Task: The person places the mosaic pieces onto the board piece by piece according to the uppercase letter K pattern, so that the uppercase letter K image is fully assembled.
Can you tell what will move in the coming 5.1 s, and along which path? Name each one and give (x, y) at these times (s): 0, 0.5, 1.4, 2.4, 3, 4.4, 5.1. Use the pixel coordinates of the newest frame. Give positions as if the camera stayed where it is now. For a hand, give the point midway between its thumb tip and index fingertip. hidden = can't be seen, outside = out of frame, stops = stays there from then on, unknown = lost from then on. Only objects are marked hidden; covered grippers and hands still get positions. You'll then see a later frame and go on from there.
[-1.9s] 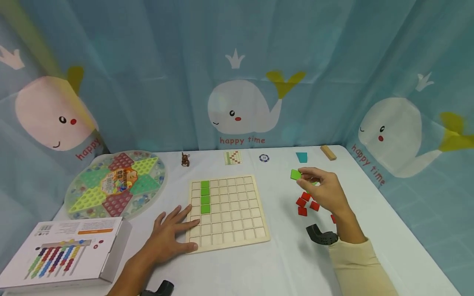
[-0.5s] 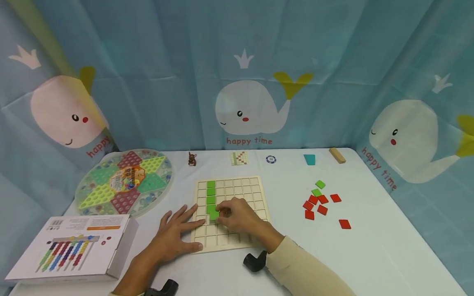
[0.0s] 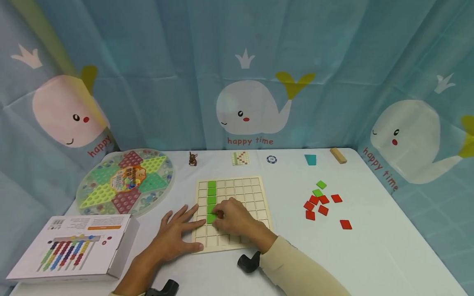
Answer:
green square tile: (321, 184) (321, 184) (321, 184) (324, 184) (326, 182) (230, 217) (213, 230)
right hand: (207, 221) (235, 198) (314, 172) (323, 186) (324, 184) (226, 220) (208, 233)

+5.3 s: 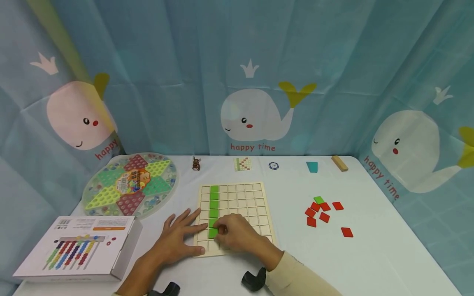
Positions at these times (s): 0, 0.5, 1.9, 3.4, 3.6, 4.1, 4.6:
green square tile: (318, 200) (318, 200) (318, 199) (315, 191) (307, 195) (266, 218) (224, 239)
right hand: (209, 235) (243, 201) (316, 198) (313, 193) (304, 199) (261, 222) (219, 244)

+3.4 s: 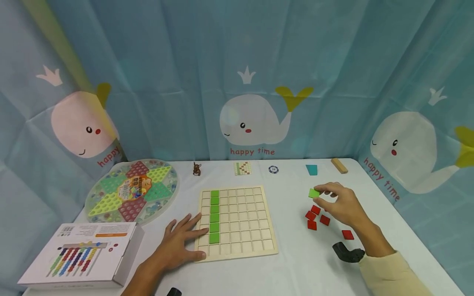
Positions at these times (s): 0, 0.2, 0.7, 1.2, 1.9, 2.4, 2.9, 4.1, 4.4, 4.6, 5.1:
green square tile: (314, 193) (306, 197) (265, 221) (225, 243) (214, 249) stops
right hand: (312, 196) (303, 201) (260, 225) (219, 247) (208, 253) (220, 244) (216, 257) (317, 212) (322, 218) stops

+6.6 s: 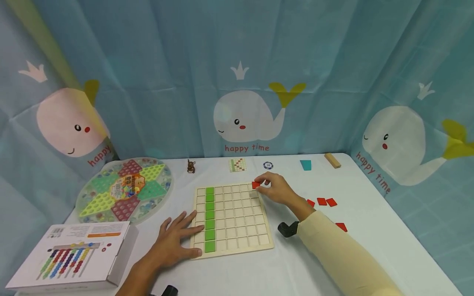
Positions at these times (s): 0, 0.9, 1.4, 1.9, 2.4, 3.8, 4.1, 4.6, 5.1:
red square tile: (256, 185) (244, 187) stops
red square tile: (341, 226) (341, 226) (341, 226) (341, 226) (341, 226) (338, 213) (328, 202) (295, 188) (264, 186)
right hand: (251, 186) (238, 187) (255, 179) (297, 187) (327, 208) (337, 215) (326, 205) (293, 190) (260, 187)

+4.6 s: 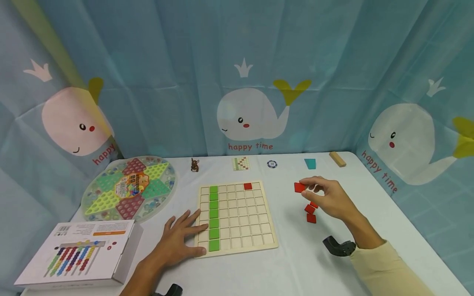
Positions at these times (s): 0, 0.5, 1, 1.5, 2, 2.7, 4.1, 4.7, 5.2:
red square tile: (300, 187) (268, 185) (250, 187) (244, 192) (240, 194) stops
red square tile: (311, 218) (311, 218) (311, 218) (311, 218) (311, 218) (311, 218) (311, 218) (312, 218) (317, 208)
right hand: (298, 189) (264, 186) (246, 189) (240, 193) (235, 196) (256, 182) (313, 221) (312, 221) (316, 212)

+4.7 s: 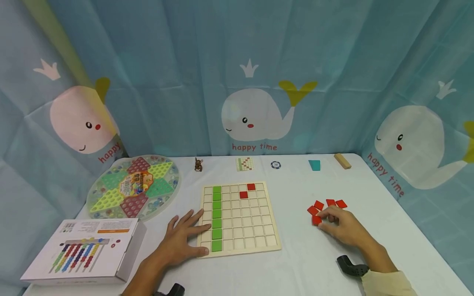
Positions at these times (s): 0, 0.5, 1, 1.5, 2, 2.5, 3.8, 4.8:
red square tile: (316, 220) (321, 211) (306, 201) (276, 194) (250, 196) (239, 202) (235, 204) (235, 204)
right hand: (316, 224) (320, 215) (305, 204) (273, 197) (247, 199) (235, 203) (272, 188) (310, 210)

